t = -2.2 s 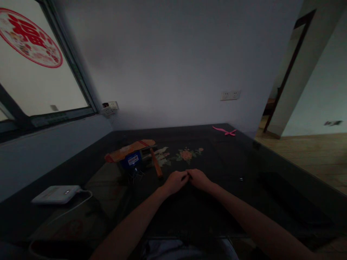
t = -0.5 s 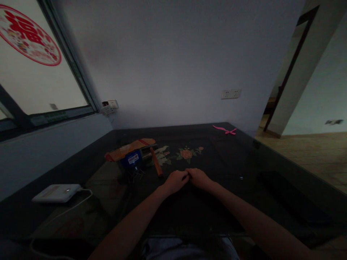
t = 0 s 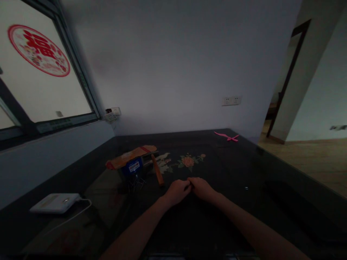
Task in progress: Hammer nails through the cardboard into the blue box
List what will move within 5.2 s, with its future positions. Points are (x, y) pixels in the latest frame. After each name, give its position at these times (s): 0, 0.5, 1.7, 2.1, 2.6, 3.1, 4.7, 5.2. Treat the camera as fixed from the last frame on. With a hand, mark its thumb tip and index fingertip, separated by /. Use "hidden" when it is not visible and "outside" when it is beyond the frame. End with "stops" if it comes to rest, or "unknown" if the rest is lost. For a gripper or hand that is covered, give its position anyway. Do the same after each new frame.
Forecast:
right hand: (192, 186)/(188, 186) (192, 186)/(188, 186) (193, 186)/(188, 186) (193, 186)/(188, 185) (193, 186)/(188, 186) (193, 186)/(188, 185) (156, 175)/(158, 168) (157, 171)/(154, 166)

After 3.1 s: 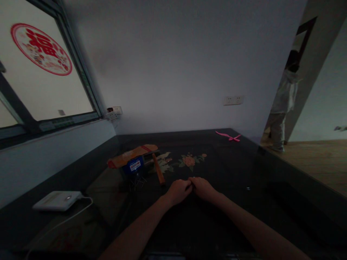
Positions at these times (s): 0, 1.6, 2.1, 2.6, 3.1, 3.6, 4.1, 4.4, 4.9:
wooden-handled hammer: (158, 168) (156, 164) (156, 163) (173, 162) (213, 172) (228, 177) stops
brown cardboard with red stripes: (133, 154) hidden hidden hidden (180, 160) (187, 162) stops
blue box: (134, 165) hidden hidden hidden (174, 173) (182, 175) stops
bunch of metal nails: (139, 180) (139, 180) (139, 180) (139, 180) (139, 180) (139, 180) (139, 180) (140, 183) (142, 188)
right hand: (195, 186)/(189, 185) (157, 174)/(159, 167) (158, 170)/(155, 165) (178, 169)/(174, 165) (218, 180)/(211, 171) (234, 189)/(227, 182) stops

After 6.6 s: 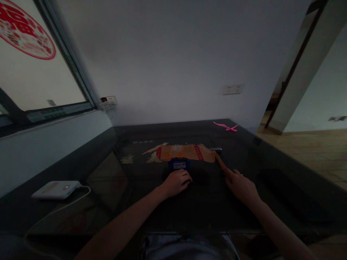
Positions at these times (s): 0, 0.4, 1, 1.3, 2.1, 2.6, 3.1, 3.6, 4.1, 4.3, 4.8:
metal nail: hidden hidden hidden hidden hidden hidden hidden hidden (169, 176) (170, 166) (167, 143)
left hand: (189, 183)/(192, 183) (175, 168)/(178, 168) (176, 181)/(182, 178) (176, 183)/(182, 179) (177, 182)/(182, 176) (178, 184)/(185, 178) (169, 180)/(174, 180) (170, 186)/(171, 185) (168, 179)/(170, 179) (167, 169)/(171, 165) (166, 142)/(165, 140)
right hand: (227, 177)/(223, 169) (227, 177)/(223, 170) (227, 177)/(223, 170) (226, 177)/(223, 170) (227, 177)/(223, 170) (227, 177)/(223, 169) (226, 177)/(223, 170) (227, 177)/(223, 170) (225, 175)/(225, 169) (227, 175)/(229, 175) (228, 174)/(230, 174)

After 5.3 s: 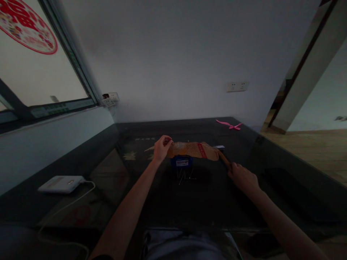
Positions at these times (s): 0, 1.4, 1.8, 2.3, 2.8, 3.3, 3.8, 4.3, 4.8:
wooden-handled hammer: (227, 163) (228, 165) (228, 165) (228, 165) (230, 162) (236, 137) (199, 130) (191, 137) (192, 136)
right hand: (229, 171)/(232, 171) (184, 153)/(182, 146) (184, 154)/(182, 147) (228, 160)/(229, 155) (236, 170)/(235, 169) (236, 153)/(235, 150) (212, 142)/(218, 147) (204, 145)/(205, 148) (205, 146)/(206, 149)

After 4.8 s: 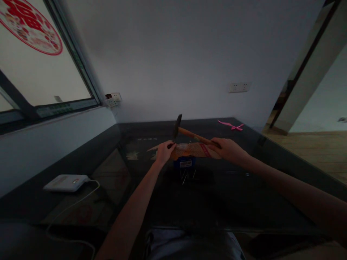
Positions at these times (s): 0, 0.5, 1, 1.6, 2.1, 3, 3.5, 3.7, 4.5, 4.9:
wooden-handled hammer: (196, 136) (204, 136) (231, 136) (228, 140) (227, 140) (224, 142) (221, 142) (219, 141) (202, 134) (200, 138)
metal nail: hidden hidden hidden (181, 175) (180, 175) (180, 141) (179, 143) stops
left hand: (175, 145)/(176, 145) (173, 143)/(173, 139) (183, 175)/(186, 175) (178, 179)/(179, 179) (178, 180)/(180, 179) (178, 140)/(178, 139) (179, 143)/(179, 141) (178, 143)/(179, 142) stops
right hand: (209, 146)/(210, 149) (210, 150)/(213, 156) (225, 150)/(226, 150) (223, 151)/(224, 152) (222, 152)/(224, 152) (219, 153)/(221, 153) (217, 154)/(220, 155) (215, 154)/(218, 155) (209, 151)/(215, 150) (209, 155)/(211, 152)

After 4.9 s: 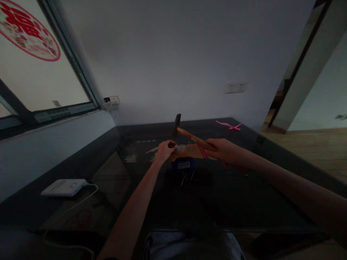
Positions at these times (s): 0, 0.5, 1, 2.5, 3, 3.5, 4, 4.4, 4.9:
wooden-handled hammer: (195, 139) (195, 140) (195, 143) (212, 136) (237, 141) (226, 146) stops
metal nail: hidden hidden hidden hidden hidden hidden hidden (185, 168) (177, 139)
left hand: (176, 147)/(176, 146) (176, 148)/(176, 146) (176, 148)/(176, 147) (176, 146)/(176, 139) (183, 168)/(182, 170) (182, 175)/(180, 176) (173, 179)/(175, 178) (182, 173)/(185, 170) (176, 140)/(175, 138)
right hand: (205, 157)/(207, 154) (206, 156)/(208, 154) (206, 156)/(204, 155) (213, 152)/(213, 152) (228, 150)/(231, 149) (220, 154)/(222, 153) (219, 154)/(222, 154) stops

